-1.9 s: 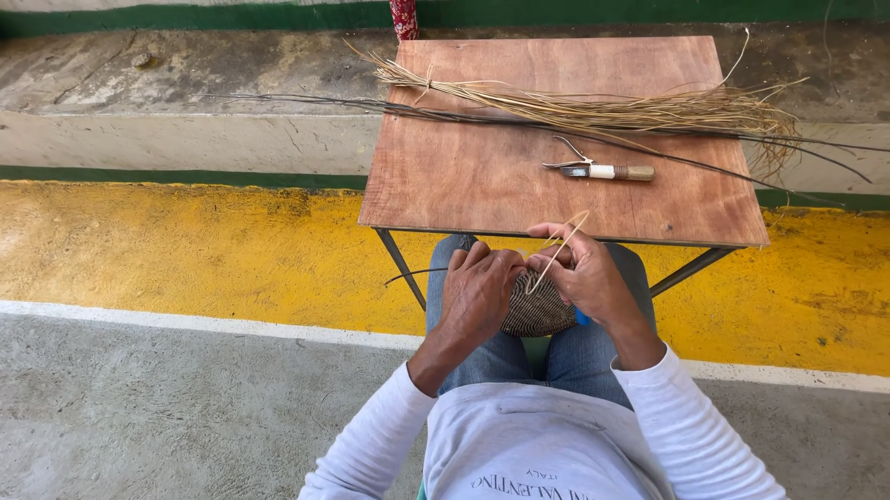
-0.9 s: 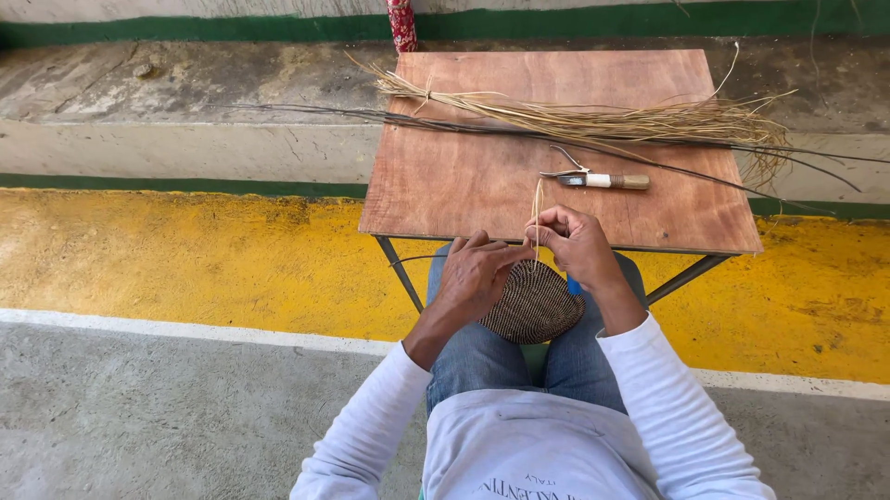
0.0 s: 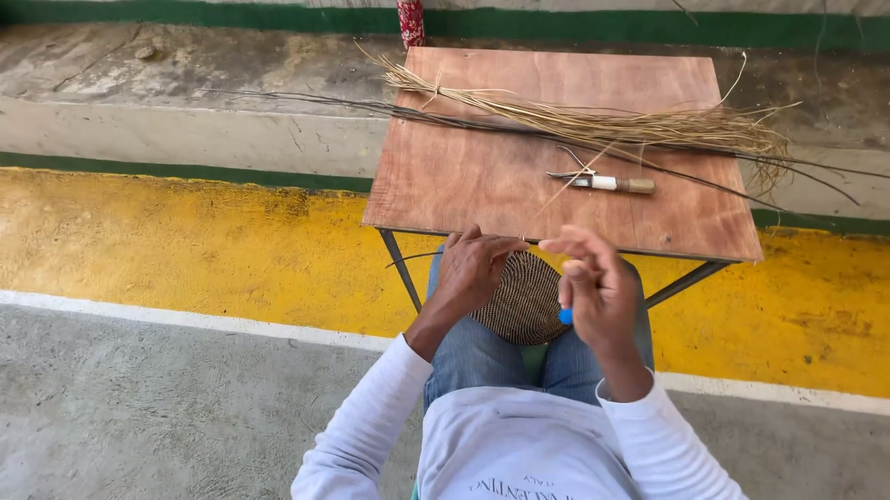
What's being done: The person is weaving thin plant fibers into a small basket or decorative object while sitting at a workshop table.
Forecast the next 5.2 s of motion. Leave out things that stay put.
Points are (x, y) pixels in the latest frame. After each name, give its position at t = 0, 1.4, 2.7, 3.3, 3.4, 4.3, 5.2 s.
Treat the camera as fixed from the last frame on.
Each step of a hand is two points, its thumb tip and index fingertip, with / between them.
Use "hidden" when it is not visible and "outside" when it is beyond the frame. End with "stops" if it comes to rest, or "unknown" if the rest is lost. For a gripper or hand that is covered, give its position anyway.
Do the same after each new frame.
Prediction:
thin pale fiber strand: (570, 185) (558, 175) (539, 347) (576, 293) (576, 292) (581, 279) (605, 281)
blue-handled tool: (566, 315) hidden (607, 328) (563, 310) (565, 311) (567, 317) (582, 328)
left hand: (509, 257)/(524, 246) (504, 259)/(503, 254) (503, 259)/(502, 256) (509, 269)/(510, 255) (510, 268)/(510, 255) (515, 276)/(516, 272) (521, 291)/(520, 288)
right hand: (569, 265)/(569, 243) (517, 272)/(523, 260) (630, 284)/(661, 260) (538, 239)/(536, 237) (537, 241)/(536, 240) (532, 259)/(530, 250) (535, 278)/(529, 284)

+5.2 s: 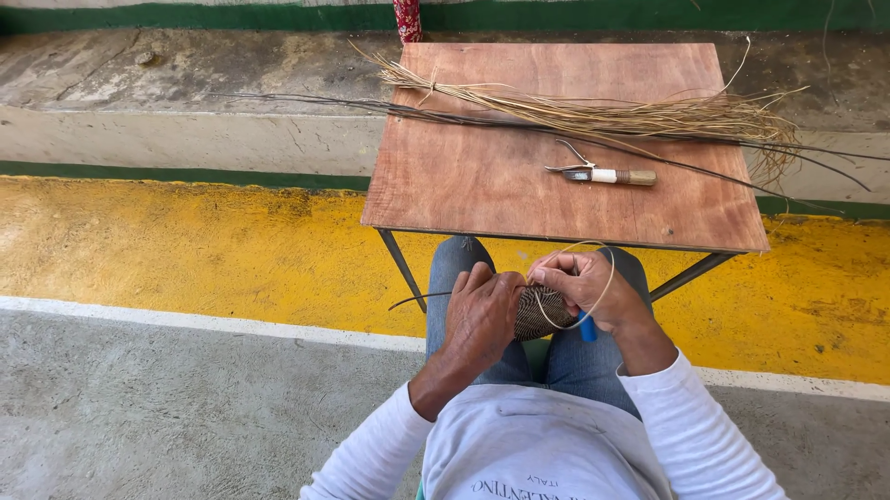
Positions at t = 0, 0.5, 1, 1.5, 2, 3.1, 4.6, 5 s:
small round woven basket: (535, 308) (533, 303) (530, 303) (531, 298) (528, 291) (520, 293) (530, 299) (529, 299)
thin pale fiber strand: (609, 278) (561, 240) (549, 234) (529, 222) (594, 256) (596, 172) (602, 328) (506, 306)
blue-handled tool: (587, 326) (606, 303) hidden hidden hidden hidden hidden hidden
left hand: (523, 292)/(522, 288) (511, 274)/(513, 272) (514, 276)/(516, 272) (512, 273)/(534, 255) (507, 260)/(527, 242) (515, 244)/(522, 224) (511, 248)/(506, 246) (515, 264)/(518, 255)
right hand: (538, 277)/(532, 283) (610, 239)/(612, 227) (538, 257)/(540, 255) (545, 249)/(547, 241) (549, 296)/(552, 283) (545, 272)/(549, 260) (625, 338)/(638, 329) (536, 243)/(536, 227)

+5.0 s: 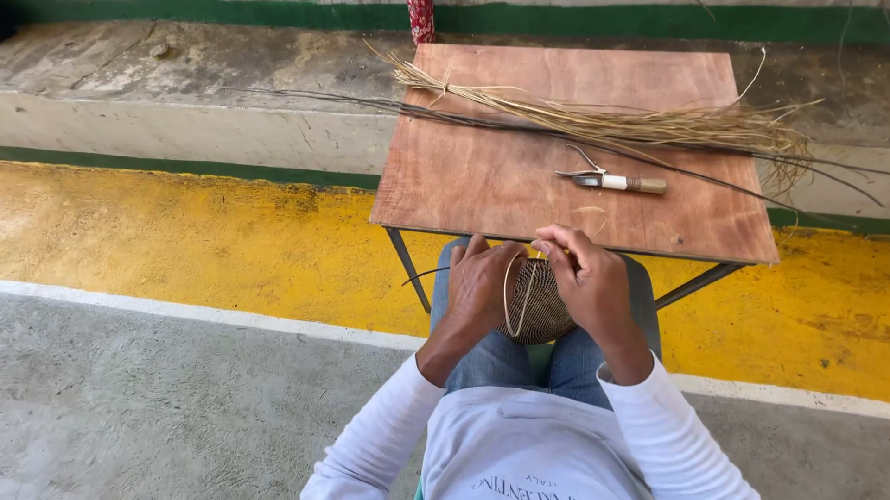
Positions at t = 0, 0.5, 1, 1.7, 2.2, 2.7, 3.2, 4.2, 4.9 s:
small round woven basket: (534, 300) (535, 303) (536, 305) (532, 302) (536, 305) (523, 305) (522, 305) (540, 277) (538, 299)
thin pale fiber strand: (512, 306) (573, 294) (576, 295) (568, 249) (547, 225) (543, 216) (538, 229) (538, 247) (558, 169)
blue-handled tool: hidden (585, 316) (590, 320) (586, 306) (583, 296) hidden hidden hidden hidden
right hand: (544, 244)/(546, 228) (550, 248)/(549, 244) (547, 259)/(542, 261) (543, 267)/(551, 253) (533, 237)/(535, 234) (529, 269)/(532, 263) (521, 283)/(521, 274) (510, 308)/(504, 296) (536, 234)/(538, 231)

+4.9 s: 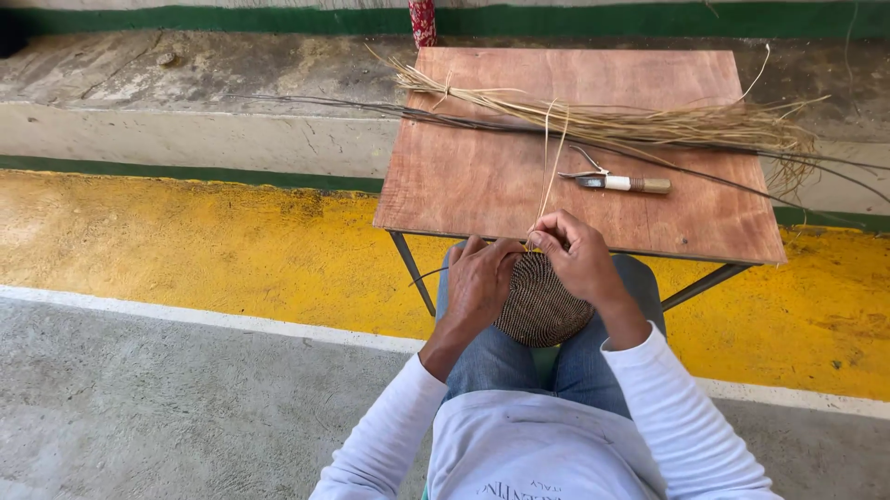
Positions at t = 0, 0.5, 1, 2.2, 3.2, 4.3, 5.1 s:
thin pale fiber strand: (555, 167) (570, 152) (574, 158) (561, 276) (565, 282) (556, 247) (534, 215)
blue-handled tool: hidden (575, 269) hidden hidden (588, 312) hidden hidden
right hand: (535, 233)/(537, 230) (536, 202)/(540, 203) (539, 254)/(543, 243) (543, 232)/(544, 226) (545, 245)/(545, 238) (540, 245)/(545, 240) (520, 277)/(525, 269)

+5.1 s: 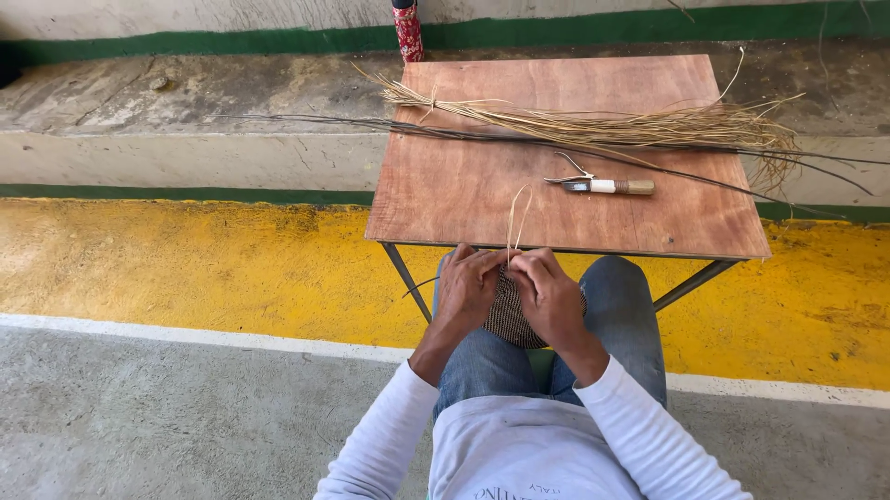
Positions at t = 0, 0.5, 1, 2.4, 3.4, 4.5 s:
small round woven basket: (516, 303) (530, 294) (534, 296) (524, 325) (541, 309) (539, 309)
thin pale fiber strand: (517, 219) (483, 266) (484, 313) (594, 469) (643, 158) (622, 168)
left hand: (498, 266)/(513, 250) (493, 267)/(510, 250) (495, 272)/(510, 254) (514, 340)/(489, 331) (535, 258)/(535, 255) (525, 254)/(521, 240)
right hand: (507, 280)/(511, 272) (489, 331)/(490, 315) (482, 337)/(485, 324) (552, 335)/(556, 324) (562, 246)/(568, 242) (550, 262)/(550, 257)

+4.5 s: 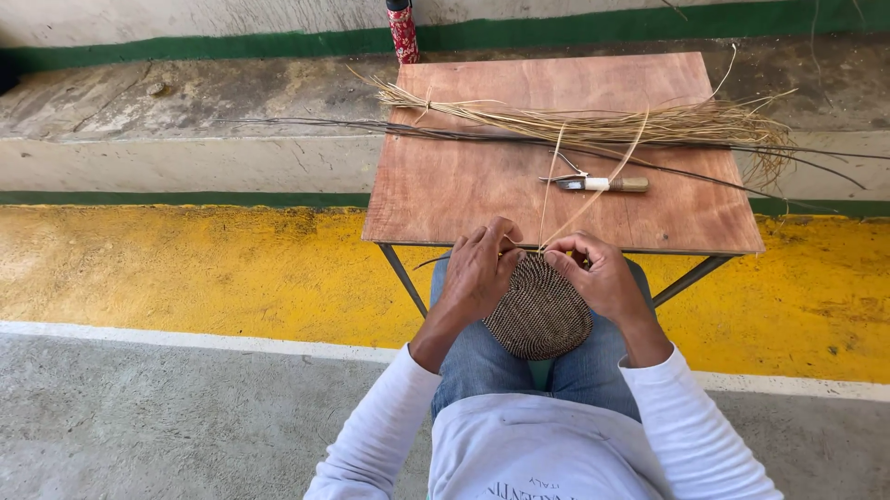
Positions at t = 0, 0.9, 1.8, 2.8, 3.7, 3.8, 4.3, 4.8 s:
thin pale fiber strand: (617, 167) (590, 175) (576, 179) (494, 322) (566, 289) (566, 290) (573, 287) (560, 299)
left hand: (521, 251)/(518, 238) (516, 253)/(520, 249) (516, 255)/(528, 241) (511, 256)/(526, 240) (513, 266)/(519, 248) (513, 267)/(518, 249) (516, 273)/(519, 263) (515, 277)/(517, 271)
right hand: (547, 260)/(547, 254) (538, 259)/(544, 241) (533, 259)/(538, 249) (469, 409)/(460, 396) (542, 242)/(542, 236) (540, 244)/(540, 239) (544, 249)/(544, 246) (537, 257)/(531, 263)

